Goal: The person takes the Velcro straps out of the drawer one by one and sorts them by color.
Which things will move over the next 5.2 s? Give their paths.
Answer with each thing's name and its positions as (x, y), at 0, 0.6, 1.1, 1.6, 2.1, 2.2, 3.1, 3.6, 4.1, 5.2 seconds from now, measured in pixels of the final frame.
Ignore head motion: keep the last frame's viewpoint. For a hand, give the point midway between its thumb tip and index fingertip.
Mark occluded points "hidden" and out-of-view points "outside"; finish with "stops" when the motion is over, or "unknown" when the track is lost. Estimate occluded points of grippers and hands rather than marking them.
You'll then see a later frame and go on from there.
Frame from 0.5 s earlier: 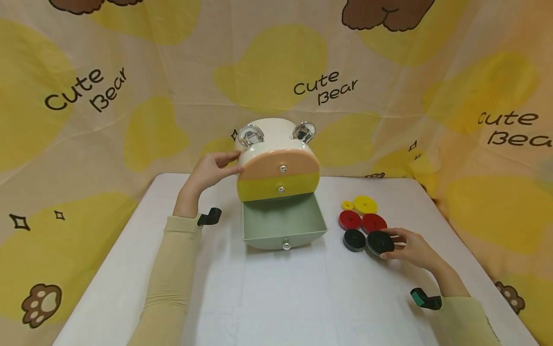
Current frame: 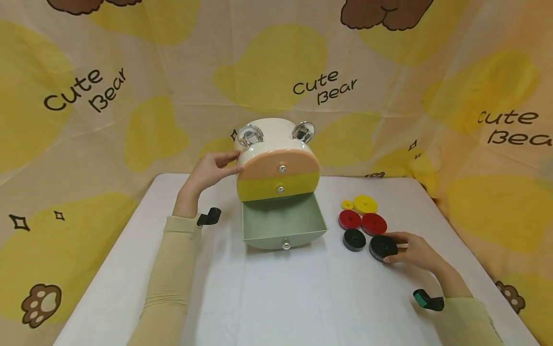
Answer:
right hand: (381, 247) (379, 246) (378, 246) (381, 240) (374, 231) (371, 230) (323, 242) (303, 252) (286, 255) (283, 247)

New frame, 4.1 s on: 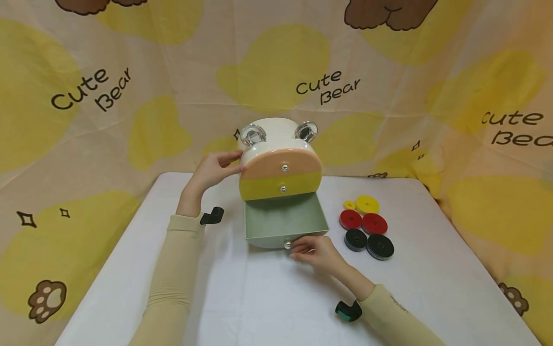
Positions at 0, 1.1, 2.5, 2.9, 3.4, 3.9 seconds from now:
pale green drawer: (285, 224) (286, 221) (282, 209) (281, 207) stops
right hand: (288, 254) (285, 246) (280, 223) (279, 219) (278, 216) (277, 213)

